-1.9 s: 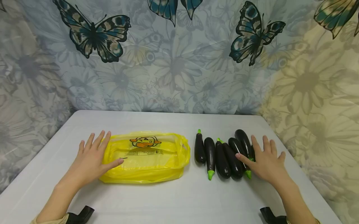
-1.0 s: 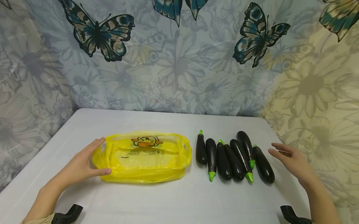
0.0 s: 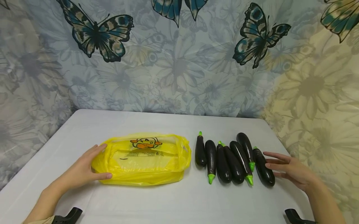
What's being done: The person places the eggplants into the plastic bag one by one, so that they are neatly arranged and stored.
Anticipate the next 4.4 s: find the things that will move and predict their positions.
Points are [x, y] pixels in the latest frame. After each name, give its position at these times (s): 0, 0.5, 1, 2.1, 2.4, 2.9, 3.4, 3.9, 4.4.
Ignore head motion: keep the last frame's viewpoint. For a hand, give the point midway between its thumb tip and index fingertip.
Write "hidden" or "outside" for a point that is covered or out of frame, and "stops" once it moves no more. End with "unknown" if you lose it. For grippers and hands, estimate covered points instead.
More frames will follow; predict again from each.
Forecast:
dark purple eggplant: [265, 169] [264, 168] [265, 169] [268, 165] [268, 164] [268, 160] [263, 157] [245, 157] [210, 158]
right hand: [271, 159] [268, 160] [268, 161] [274, 159] [276, 158] [277, 155] [272, 153] [254, 151] [218, 150]

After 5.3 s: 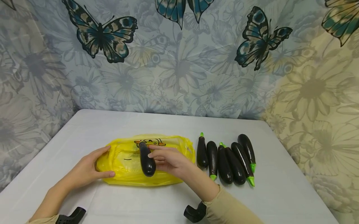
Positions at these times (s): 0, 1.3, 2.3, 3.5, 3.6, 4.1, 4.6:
dark purple eggplant: [147, 159] [123, 163] [122, 161] stops
right hand: [153, 152] [126, 159] [128, 156] [126, 158] [126, 158] [125, 162] [125, 162]

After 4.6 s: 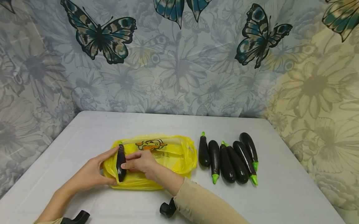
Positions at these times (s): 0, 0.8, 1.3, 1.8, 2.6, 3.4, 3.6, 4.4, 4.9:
right hand: [127, 163] [124, 167] [125, 167] [125, 167] [130, 164] [143, 156] [147, 153] [169, 148] [188, 149]

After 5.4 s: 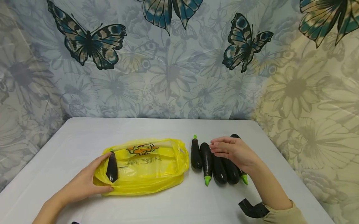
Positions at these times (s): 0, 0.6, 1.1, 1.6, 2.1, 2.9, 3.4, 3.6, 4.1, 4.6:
dark purple eggplant: [237, 138] [237, 138] [237, 138] [237, 138] [237, 138] [236, 148] [236, 149] [237, 149] [242, 146] [241, 146]
right hand: [218, 144] [254, 140] [260, 140] [252, 138] [247, 142] [247, 143] [246, 144] [247, 143] [254, 143] [254, 142]

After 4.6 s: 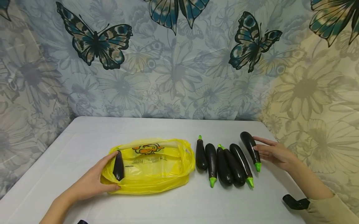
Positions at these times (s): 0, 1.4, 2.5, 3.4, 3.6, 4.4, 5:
dark purple eggplant: [251, 149] [243, 149] [229, 153] [209, 150] [204, 150] [165, 157] [145, 162]
right hand: [261, 143] [251, 142] [237, 145] [218, 142] [213, 142] [173, 149] [151, 153]

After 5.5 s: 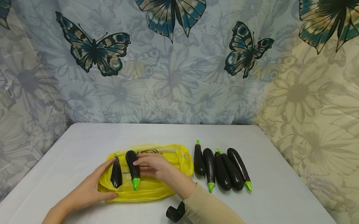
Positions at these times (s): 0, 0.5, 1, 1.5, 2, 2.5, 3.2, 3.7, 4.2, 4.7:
dark purple eggplant: [134, 168] [129, 170] [127, 168] stops
right hand: [139, 160] [134, 163] [133, 161] [132, 161] [132, 165] stops

